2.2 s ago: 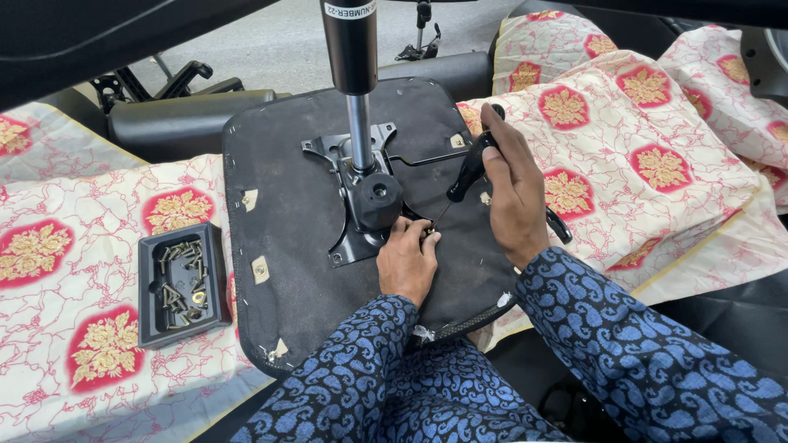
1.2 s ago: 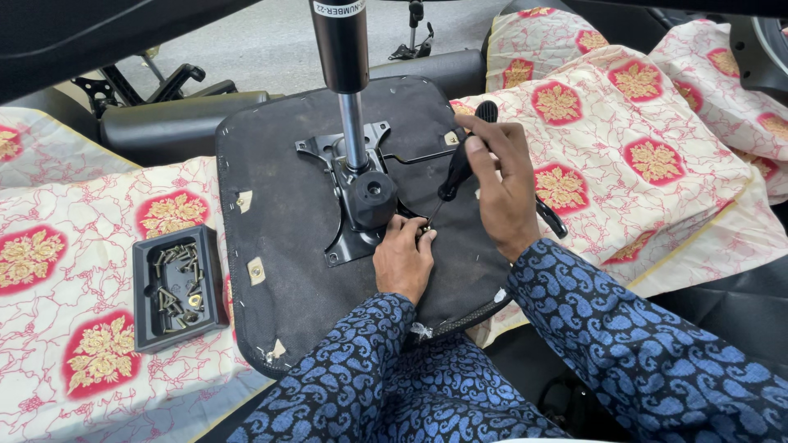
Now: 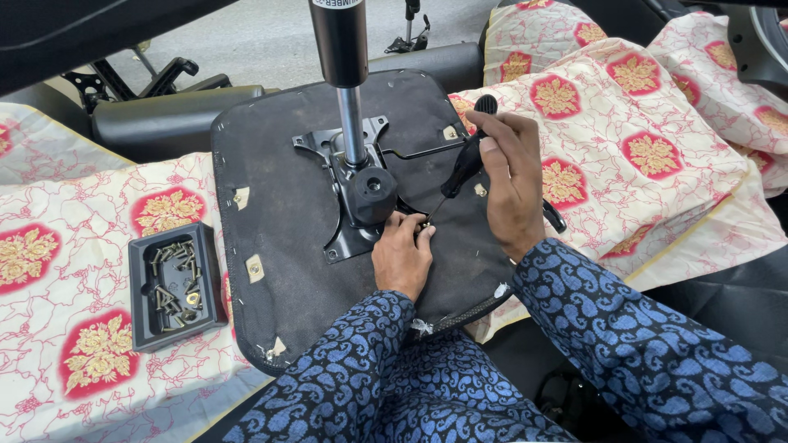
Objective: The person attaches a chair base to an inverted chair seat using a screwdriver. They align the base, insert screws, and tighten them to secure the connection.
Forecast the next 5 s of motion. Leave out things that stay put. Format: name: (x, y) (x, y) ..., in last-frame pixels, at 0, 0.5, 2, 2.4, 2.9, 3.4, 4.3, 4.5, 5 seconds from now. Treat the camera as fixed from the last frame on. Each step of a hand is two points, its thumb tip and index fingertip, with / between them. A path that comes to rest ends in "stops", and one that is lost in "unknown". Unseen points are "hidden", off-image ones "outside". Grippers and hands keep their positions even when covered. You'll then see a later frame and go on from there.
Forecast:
black-handled screwdriver: (459, 175) (459, 175) (449, 176) (445, 172) (443, 170) (570, 162) (521, 214) stops
left hand: (430, 228)/(422, 218) (430, 227)/(423, 219) (429, 227)/(422, 219) (428, 228)/(421, 218) (428, 227)/(421, 219) (429, 228)/(422, 220) (432, 250)/(422, 227) (412, 282)/(407, 264) (186, 309)/(176, 306)
right hand: (485, 142)/(473, 115) (482, 140)/(469, 112) (447, 149)/(448, 125) (458, 139)/(457, 98) (439, 141)/(442, 115) (619, 167)/(615, 165) (489, 151)/(516, 107) (375, 195)/(365, 180) (170, 250)/(160, 238)

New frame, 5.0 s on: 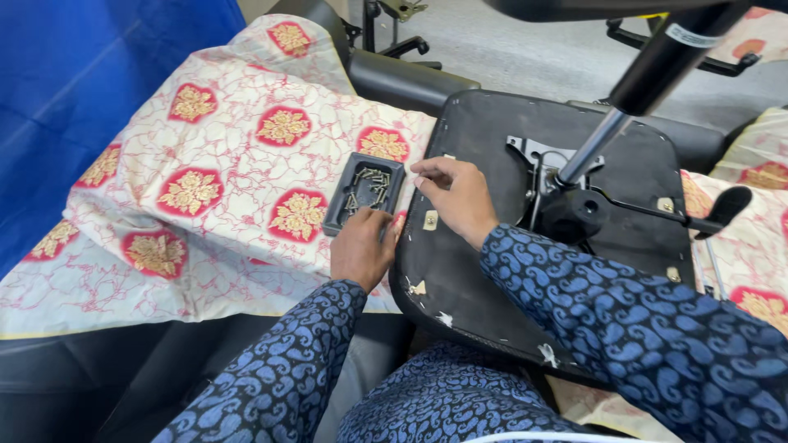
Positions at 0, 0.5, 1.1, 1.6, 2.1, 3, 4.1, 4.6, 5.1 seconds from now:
black-handled screwdriver: (750, 321) (750, 321) (750, 321) (750, 321) (750, 321) (730, 309) outside (588, 201) (576, 195)
brass-coloured screw: hidden hidden (370, 172) (504, 234) (510, 251) (510, 247) (512, 242) stops
left hand: (395, 228)/(389, 222) (348, 217)/(332, 195) (343, 205)/(333, 183) (481, 251)/(477, 229) (510, 261)/(507, 245) (513, 254)/(504, 253) stops
right hand: (418, 179)/(413, 167) (358, 196)/(358, 187) (376, 173)/(374, 166) (510, 232)/(517, 221) (515, 245)/(519, 240) (711, 316)/(743, 313) outside (590, 172)/(618, 159) (583, 176)/(592, 129)

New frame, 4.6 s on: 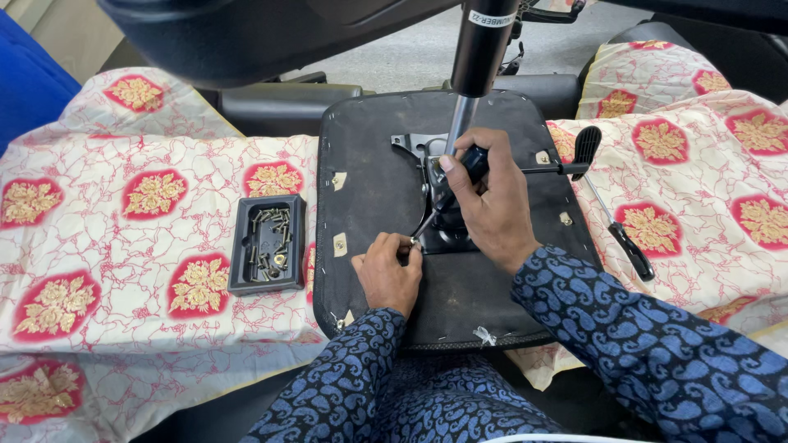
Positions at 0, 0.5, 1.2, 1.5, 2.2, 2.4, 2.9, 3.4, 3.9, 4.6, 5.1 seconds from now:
black-handled screwdriver: (448, 191) (435, 189) (436, 198) (436, 203) (429, 198) (431, 202) (428, 202) (427, 200) (426, 202) (428, 202) (422, 203)
right hand: (447, 162)/(466, 144) (439, 168)/(434, 124) (425, 177)/(424, 146) (446, 178)/(439, 137) (422, 188)/(422, 136) (420, 194)/(425, 145) (417, 194)/(417, 146) (420, 187)/(422, 138) (428, 189)/(425, 136) (420, 180)/(419, 144) (415, 180)/(409, 146)

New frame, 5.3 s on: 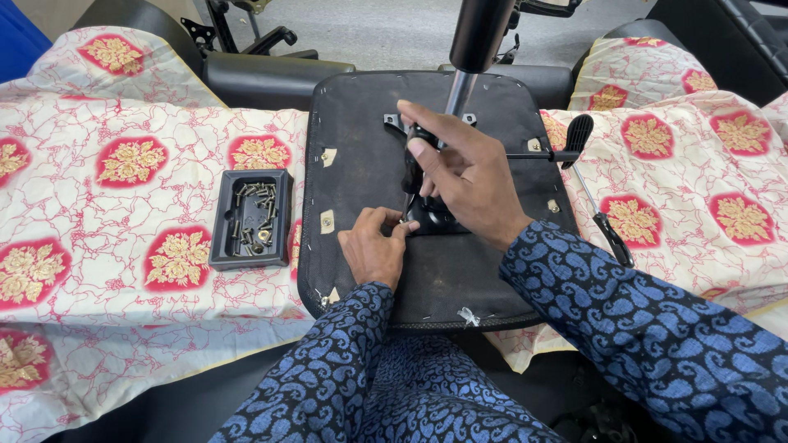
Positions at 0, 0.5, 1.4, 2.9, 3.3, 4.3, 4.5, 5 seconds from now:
left hand: (415, 222)/(399, 222) (414, 220)/(402, 222) (415, 222)/(395, 223) (409, 220)/(401, 218) (415, 223)/(397, 219) (413, 227)/(390, 199) (414, 223)/(391, 207) (410, 216)/(396, 216)
right hand: (416, 152)/(406, 114) (414, 151)/(405, 117) (420, 139)/(412, 97) (415, 154)/(403, 106) (409, 147)/(406, 113) (408, 144)/(406, 116) (422, 141)/(409, 99) (408, 147)/(396, 113)

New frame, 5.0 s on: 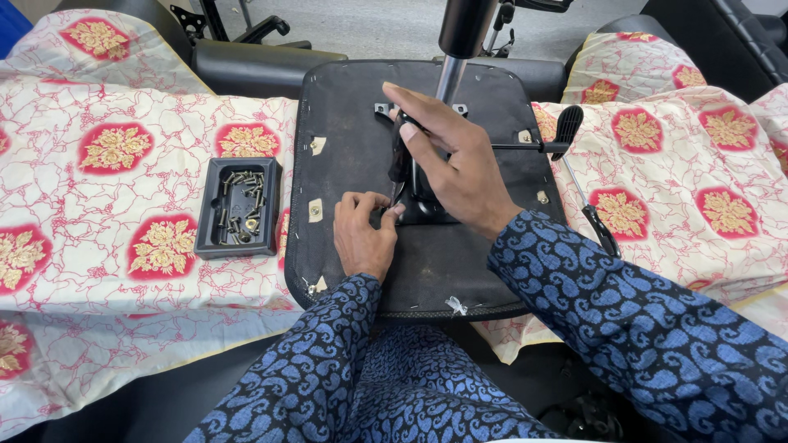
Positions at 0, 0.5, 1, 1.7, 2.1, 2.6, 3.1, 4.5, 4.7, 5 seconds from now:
left hand: (400, 207)/(386, 208) (402, 208)/(388, 206) (405, 208)/(391, 200) (417, 220)/(393, 194) (419, 220)/(393, 192) (418, 219)/(392, 192) (418, 223)/(393, 192) (423, 234)/(386, 187) stops
right hand: (396, 134)/(384, 99) (395, 136)/(382, 98) (400, 128)/(388, 97) (392, 133)/(381, 101) (391, 136)/(383, 108) (382, 141)/(379, 116) (396, 138)/(392, 108) (392, 140)/(387, 103) (394, 136)/(392, 101) (403, 133)/(400, 90)

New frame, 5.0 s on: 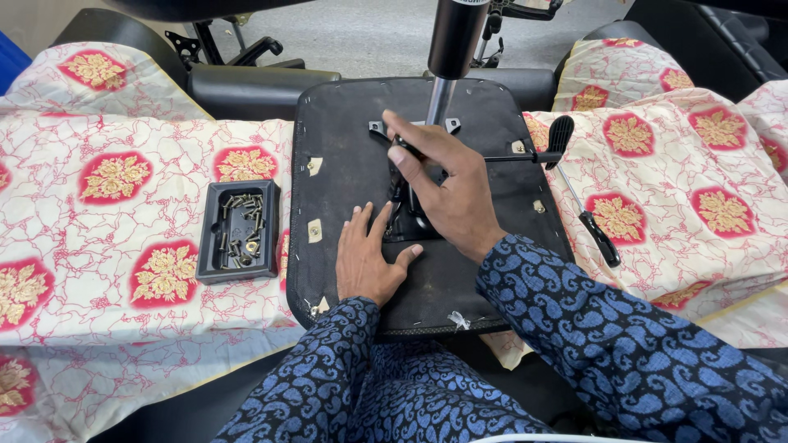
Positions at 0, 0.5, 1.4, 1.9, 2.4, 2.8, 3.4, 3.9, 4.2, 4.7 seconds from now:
right hand: (395, 156)/(391, 117) (390, 155)/(383, 119) (399, 156)/(390, 125) (394, 157)/(384, 125) (396, 156)/(387, 132) (394, 146)/(380, 116) (404, 147)/(395, 113) (403, 140)/(394, 100) (403, 146)/(398, 118) (396, 155)/(392, 127)

